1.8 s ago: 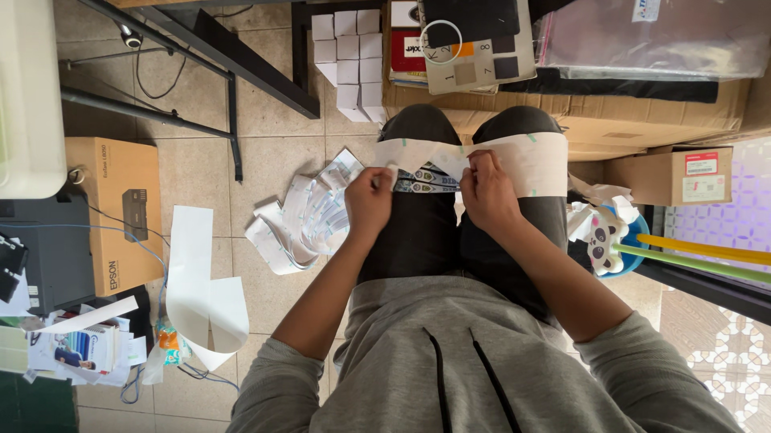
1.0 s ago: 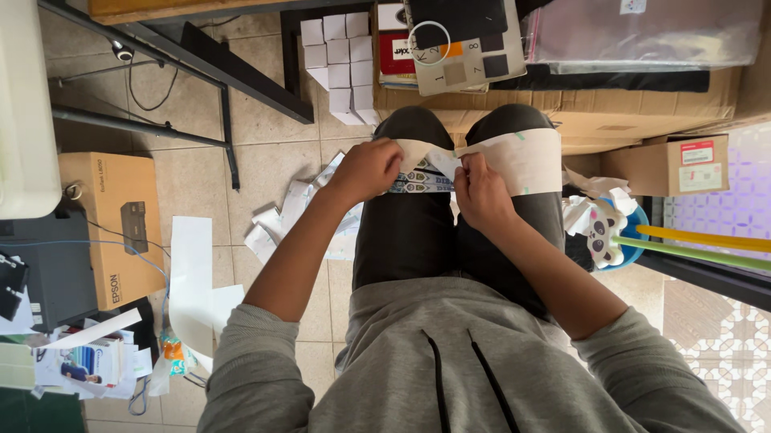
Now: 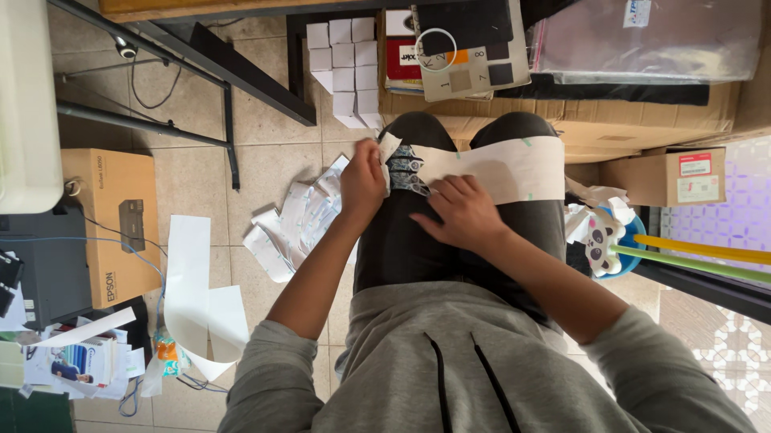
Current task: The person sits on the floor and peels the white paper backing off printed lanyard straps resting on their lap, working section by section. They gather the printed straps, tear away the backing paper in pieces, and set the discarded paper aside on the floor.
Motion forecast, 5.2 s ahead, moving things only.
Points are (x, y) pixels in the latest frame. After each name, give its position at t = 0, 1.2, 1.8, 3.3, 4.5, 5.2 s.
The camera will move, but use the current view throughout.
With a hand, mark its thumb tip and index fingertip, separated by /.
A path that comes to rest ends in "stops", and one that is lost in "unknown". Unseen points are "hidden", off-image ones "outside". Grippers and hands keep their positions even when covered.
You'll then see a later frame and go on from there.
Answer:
printed lanyard straps: (407, 172) (369, 172) (391, 170) (394, 171) hidden (420, 176)
white backing paper sheet: (506, 170) (506, 167) (506, 164) (490, 167) (491, 164) (499, 162)
torn white paper scrap: (387, 152) (276, 192) (98, 375) (681, 184) hidden hidden
left hand: (376, 153)/(377, 146) (296, 196)/(267, 181) (137, 337)/(100, 352) (392, 190)/(379, 146) (393, 179)/(395, 175) (406, 172)/(407, 166)
right hand: (416, 215)/(430, 195) (389, 181)/(412, 130) (390, 187)/(416, 126) (677, 170)/(682, 158) (430, 192)/(426, 188) (436, 178)/(440, 171)

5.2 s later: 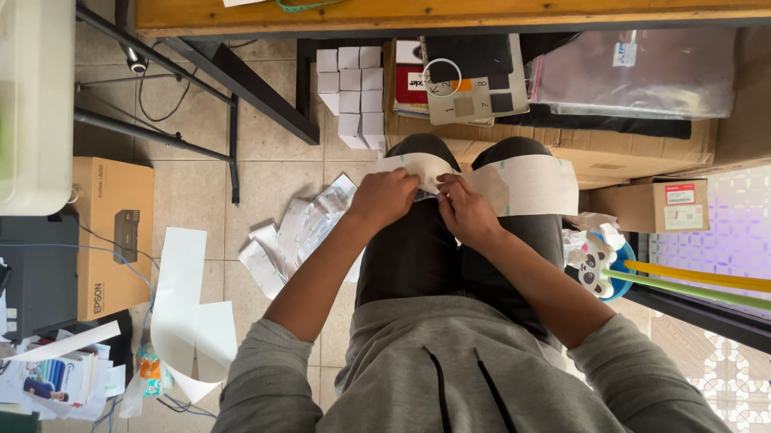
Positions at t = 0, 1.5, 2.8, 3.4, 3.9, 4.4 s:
white backing paper sheet: (500, 184) (512, 183) (519, 178) (518, 179) (517, 176) (526, 178)
left hand: (410, 191)/(411, 186) (390, 164)/(389, 163) (404, 184)/(414, 173) (410, 177)/(408, 168) stops
right hand: (440, 198)/(444, 191) (432, 188)/(437, 175) (434, 184)/(432, 179) (439, 178)/(441, 171) (417, 194)/(446, 158) (430, 218)/(447, 177)

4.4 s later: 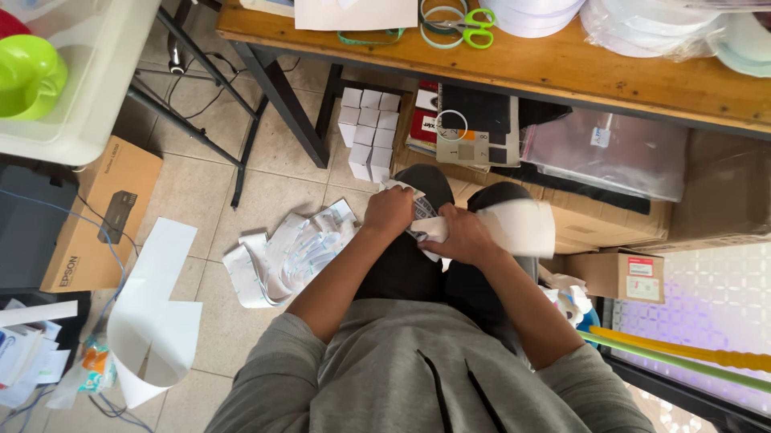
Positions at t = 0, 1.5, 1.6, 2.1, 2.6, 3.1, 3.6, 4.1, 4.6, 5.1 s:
printed lanyard straps: (422, 214) (496, 222) (488, 210) (427, 205) (438, 204) (443, 196) (443, 197) (488, 200) (473, 214) (459, 214)
white backing paper sheet: (512, 226) (578, 226) (594, 227) (553, 221) (549, 218) (553, 233) (553, 233) (538, 219) (547, 238) (610, 247)
torn white paper scrap: hidden (424, 192) (378, 174) (248, 178) (91, 141) (540, 275) (632, 318) hidden hidden hidden
left hand: (413, 203)/(407, 198) (428, 188)/(423, 178) (378, 162)/(370, 158) (251, 164)/(240, 156) (48, 140)/(60, 129) (515, 267)/(520, 252) (403, 218)/(410, 188) (466, 229)/(477, 178) (442, 211)/(442, 207) (383, 190)/(388, 185)
right hand: (423, 245)/(444, 213) (562, 248)/(560, 240) (571, 241)/(570, 238) (538, 232)/(549, 234) (528, 226)/(574, 189) (558, 283)/(554, 268) (618, 311)/(668, 321) (501, 240)/(559, 206) (551, 249)/(557, 220) (621, 257)/(613, 260)

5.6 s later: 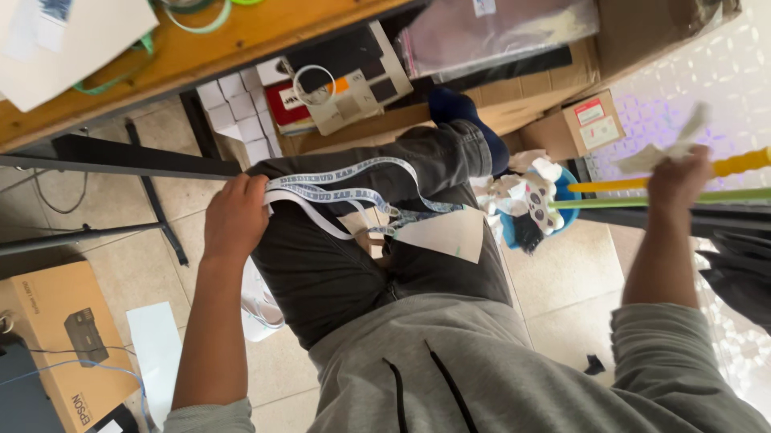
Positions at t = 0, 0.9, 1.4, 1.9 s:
printed lanyard straps: (331, 189) (312, 179) (352, 174) (377, 174)
white backing paper sheet: (448, 233) (448, 215) (509, 124) (588, 139)
left hand: (265, 206)/(264, 181) (237, 159)/(230, 157) (307, 219)/(273, 184) (390, 193)/(356, 142)
right hand: (682, 151)/(682, 145) (437, 197)/(435, 192) (523, 97)/(522, 100) (612, 110)/(607, 117)

